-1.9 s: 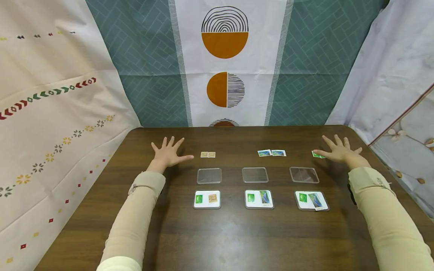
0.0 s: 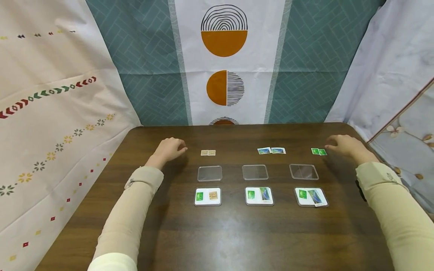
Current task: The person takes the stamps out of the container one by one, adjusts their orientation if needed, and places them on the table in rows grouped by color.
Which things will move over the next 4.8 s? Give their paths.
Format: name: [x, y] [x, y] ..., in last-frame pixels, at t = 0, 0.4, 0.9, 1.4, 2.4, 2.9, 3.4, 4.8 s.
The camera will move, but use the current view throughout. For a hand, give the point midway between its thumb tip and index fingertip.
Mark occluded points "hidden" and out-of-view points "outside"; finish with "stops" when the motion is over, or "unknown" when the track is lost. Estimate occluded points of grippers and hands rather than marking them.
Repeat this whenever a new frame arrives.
left hand: [184, 148] [182, 152] [182, 158] [183, 165] [191, 186] [194, 195] [196, 196] [196, 199]
right hand: [326, 145] [322, 148] [318, 151] [313, 156] [298, 163] [281, 170] [261, 180] [212, 201]

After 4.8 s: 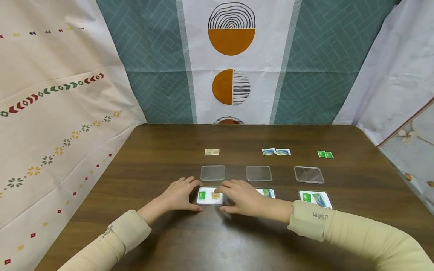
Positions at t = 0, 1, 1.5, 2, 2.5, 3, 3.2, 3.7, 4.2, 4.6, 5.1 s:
green stamp: [202, 196] [202, 196] [202, 196] [202, 196] [202, 194] [201, 194] [200, 194] [200, 195] [202, 195] [206, 196] [218, 181]
right hand: [215, 201] [204, 195] [202, 196] [202, 196] [202, 195] [203, 194] [203, 195] [202, 194] [205, 195] [208, 193] [220, 181]

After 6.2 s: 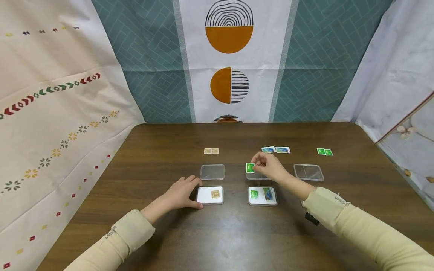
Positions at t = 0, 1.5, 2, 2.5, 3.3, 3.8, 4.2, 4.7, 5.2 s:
green stamp: [250, 168] [304, 151] [312, 147] [315, 149] stops
right hand: [251, 166] [306, 150] [313, 146] [316, 146] [315, 148] [315, 148] [315, 148] [319, 147] [318, 146]

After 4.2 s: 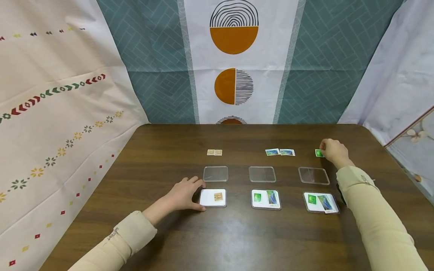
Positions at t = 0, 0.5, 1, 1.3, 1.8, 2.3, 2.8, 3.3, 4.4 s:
right hand: [321, 151] [325, 149] [323, 149] [321, 151] [316, 153] [301, 159] [279, 172] [264, 177] [233, 194]

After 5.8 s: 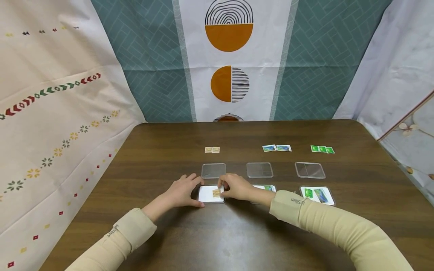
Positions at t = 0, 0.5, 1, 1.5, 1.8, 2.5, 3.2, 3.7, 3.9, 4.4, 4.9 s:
tan stamp: [216, 193] [216, 193] [216, 192] [216, 192] [216, 192] [217, 191] [222, 184] [225, 179] [227, 176] [227, 163] [224, 154]
right hand: [218, 193] [218, 193] [218, 193] [219, 193] [219, 192] [219, 189] [223, 182] [226, 177] [228, 173] [228, 162] [225, 152]

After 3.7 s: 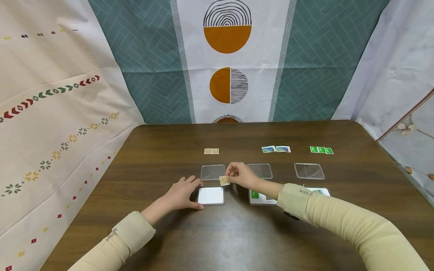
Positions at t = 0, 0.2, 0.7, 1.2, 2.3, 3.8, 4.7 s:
tan stamp: [224, 181] [226, 177] [226, 165] [223, 156] [223, 150] stops
right hand: [226, 179] [227, 175] [227, 163] [224, 154] [224, 147] [227, 147] [233, 147]

